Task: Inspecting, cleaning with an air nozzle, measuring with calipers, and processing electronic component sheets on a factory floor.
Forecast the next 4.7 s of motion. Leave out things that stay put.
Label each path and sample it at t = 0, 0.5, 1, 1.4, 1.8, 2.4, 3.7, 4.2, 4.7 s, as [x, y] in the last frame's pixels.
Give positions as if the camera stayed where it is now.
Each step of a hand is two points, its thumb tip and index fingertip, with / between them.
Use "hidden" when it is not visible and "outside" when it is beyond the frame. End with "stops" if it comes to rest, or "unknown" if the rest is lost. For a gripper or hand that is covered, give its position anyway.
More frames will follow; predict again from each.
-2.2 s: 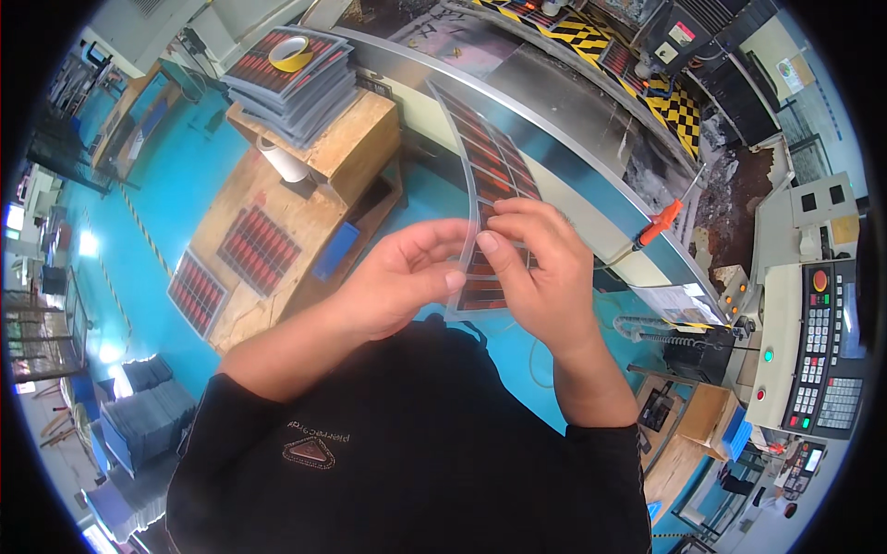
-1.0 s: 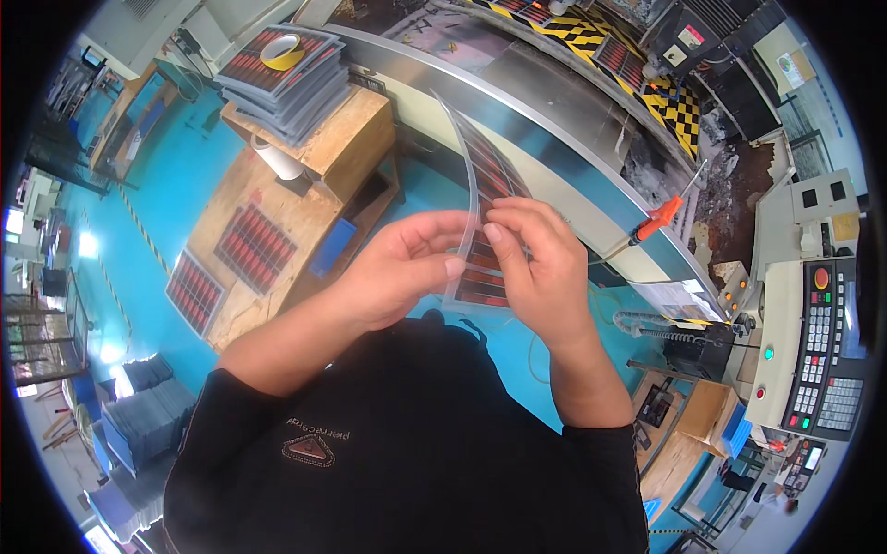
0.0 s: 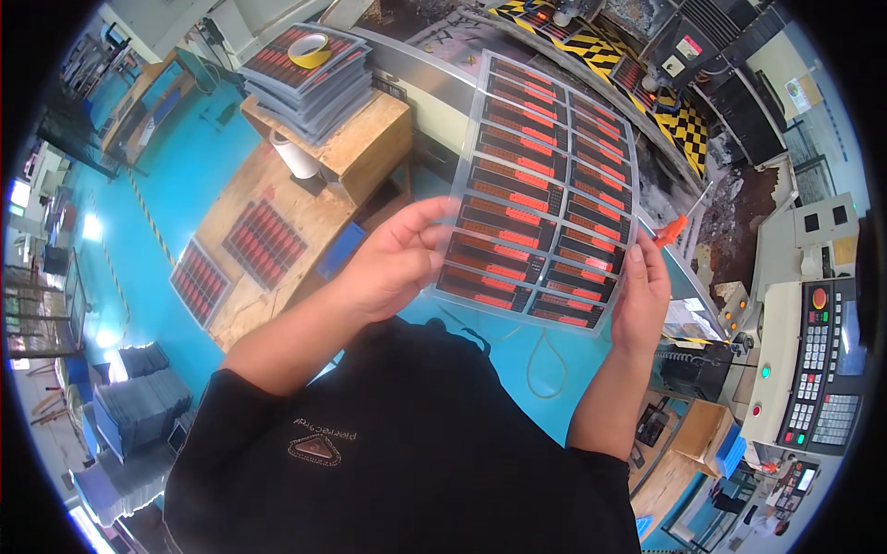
red and black printed sheet: [543, 197] [556, 185] [543, 195] [536, 196] [538, 198] [533, 231] [517, 234] stops
left hand: [436, 262]/[462, 203] [442, 262]/[466, 190] [440, 267]/[465, 197] [435, 270]/[463, 201] [444, 243]/[453, 215] [476, 253]/[484, 234] [484, 277]/[502, 250] [481, 280]/[501, 255] [484, 287]/[503, 260]
right hand: [634, 247]/[633, 226] [629, 255]/[630, 231] [616, 256]/[615, 235] [604, 256]/[604, 235] [605, 263]/[608, 240] [537, 264]/[550, 230] [506, 263]/[520, 243] [502, 270]/[520, 250] [499, 269]/[521, 253]

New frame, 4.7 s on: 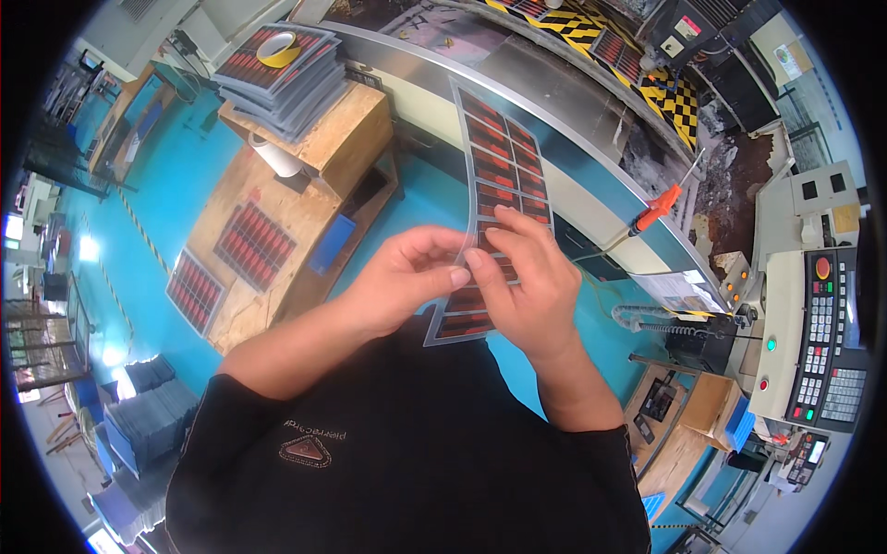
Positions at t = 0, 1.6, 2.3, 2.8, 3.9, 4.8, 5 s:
red and black printed sheet: [499, 212] [345, 238] [242, 249] hidden hidden hidden hidden
left hand: [459, 274]/[477, 244] [283, 283]/[286, 262] [302, 378]/[306, 368] [379, 443]/[376, 434] [615, 542]/[615, 537] [686, 509]/[685, 504] [684, 495]/[682, 492]
right hand: [473, 255]/[495, 236] [455, 293]/[461, 267] [410, 487]/[411, 490] [402, 541]/[396, 541] outside [662, 539]/[659, 540] [712, 495]/[712, 492]

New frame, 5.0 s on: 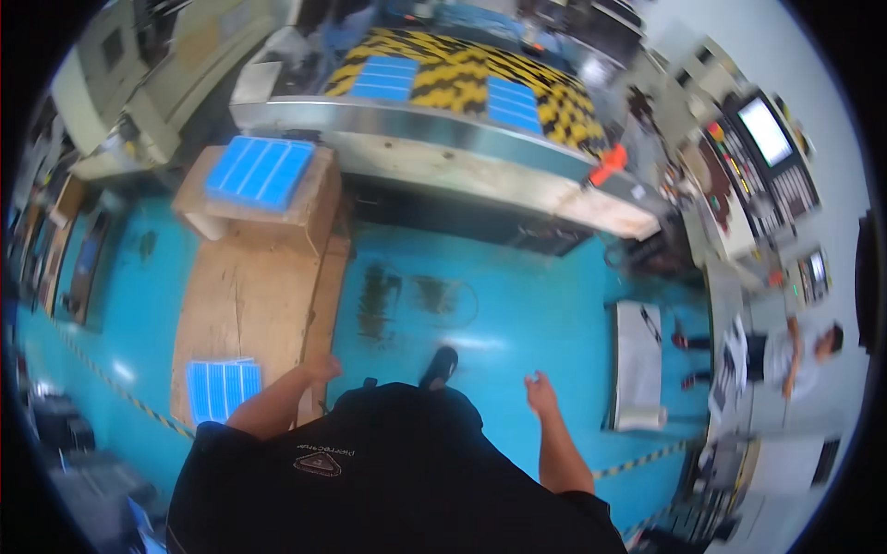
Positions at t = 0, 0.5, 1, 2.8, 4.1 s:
orange air gun: [607, 166] [608, 131] [474, 97] [488, 9] [536, 121]
left hand: [345, 368]/[344, 365] [326, 221]/[328, 218] [279, 150]/[280, 144] [262, 163]/[256, 149] [249, 173]/[244, 161]
right hand: [529, 379]/[541, 374] [600, 137]/[605, 138] [464, 92]/[469, 89] [496, 5]/outside [545, 117]/[557, 122]

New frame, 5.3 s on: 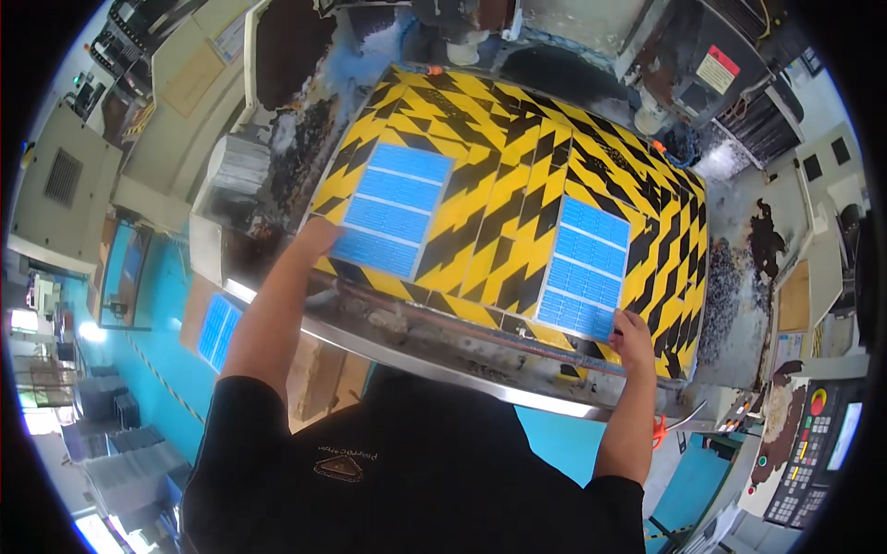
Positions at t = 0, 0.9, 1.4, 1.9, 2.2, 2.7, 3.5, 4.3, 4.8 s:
orange air gun: [658, 431] [658, 431] [658, 431] [658, 431] [658, 431] [658, 431] hidden [378, 429] [355, 468]
blue component sheet: [392, 211] [394, 205] [412, 213] [483, 263] [488, 262] [493, 263] [208, 446] hidden hidden
blue component sheet: [585, 269] [589, 268] [585, 264] [586, 270] [579, 264] [579, 261] [225, 429] [230, 469] [230, 469]
left hand: [344, 229]/[337, 238] [352, 225]/[342, 228] [386, 224]/[405, 192] [463, 275]/[474, 243] [456, 269]/[466, 243] [460, 260]/[467, 242] [217, 463]/[212, 449] [244, 382]/[244, 379] [252, 355]/[242, 341]
right hand: [618, 310]/[615, 313] [615, 304]/[618, 309] [617, 296]/[617, 301] [618, 300]/[619, 313] [613, 295]/[611, 303] [616, 299]/[608, 299] [555, 415]/[552, 401] [389, 462]/[412, 432] [356, 491]/[374, 463]

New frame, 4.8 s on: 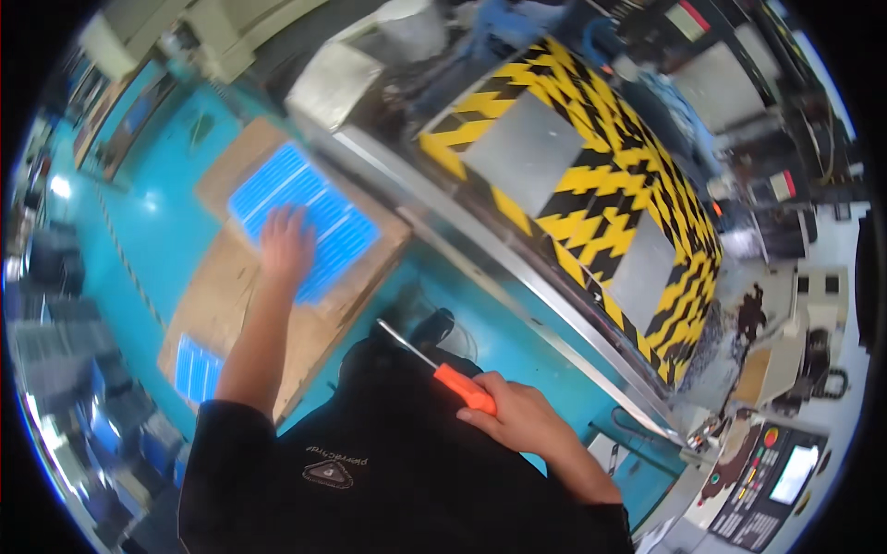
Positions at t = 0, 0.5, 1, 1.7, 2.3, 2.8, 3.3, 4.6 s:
orange air gun: [464, 388] [570, 274] [560, 169] [624, 336] [679, 320] [674, 391] [671, 416] [671, 416]
left hand: [308, 229]/[302, 210] [314, 228]/[300, 199] [311, 231]/[296, 203] [303, 227]/[292, 199] [308, 213]/[301, 187] [304, 208]/[297, 184] [442, 214]/[455, 189] [558, 248]/[575, 227]
right hand: [467, 416]/[483, 385] [560, 301]/[581, 294] [550, 184]/[563, 195] [612, 360]/[627, 356] [657, 331]/[663, 338] [649, 394]/[658, 391] [752, 505]/[754, 519] [771, 454]/[785, 454]

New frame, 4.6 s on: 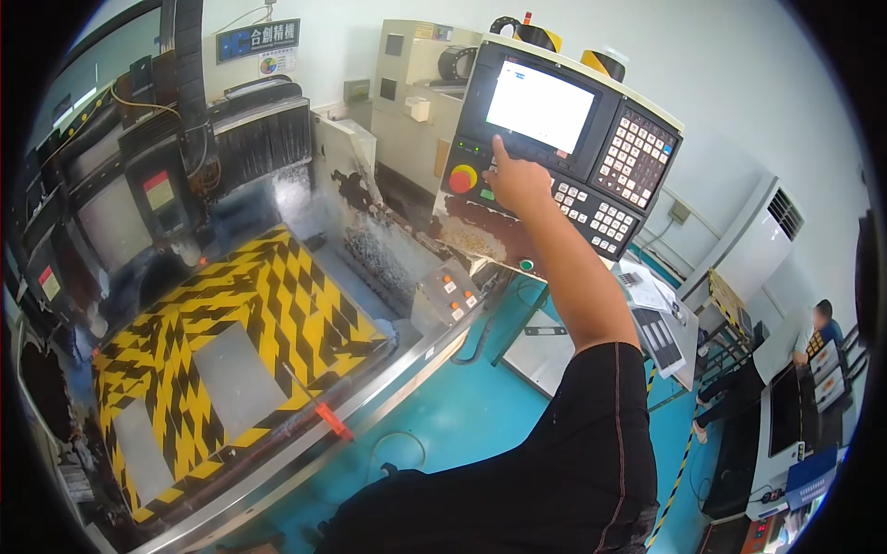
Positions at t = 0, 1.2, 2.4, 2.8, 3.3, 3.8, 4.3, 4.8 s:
orange air gun: [333, 421] [333, 421] outside outside [183, 499] [200, 418] [346, 406] [346, 406]
blue component sheet: outside outside outside outside outside outside [156, 536] [231, 371]
blue component sheet: hidden hidden hidden hidden outside outside [159, 536] [156, 485]
left hand: [221, 449]/[203, 430] outside outside outside outside unknown
right hand: [488, 175]/[500, 140] [426, 344]/[422, 330] outside outside [190, 506]/[197, 487] [208, 434]/[227, 426] [226, 470]/[222, 452] [263, 357]/[262, 352]

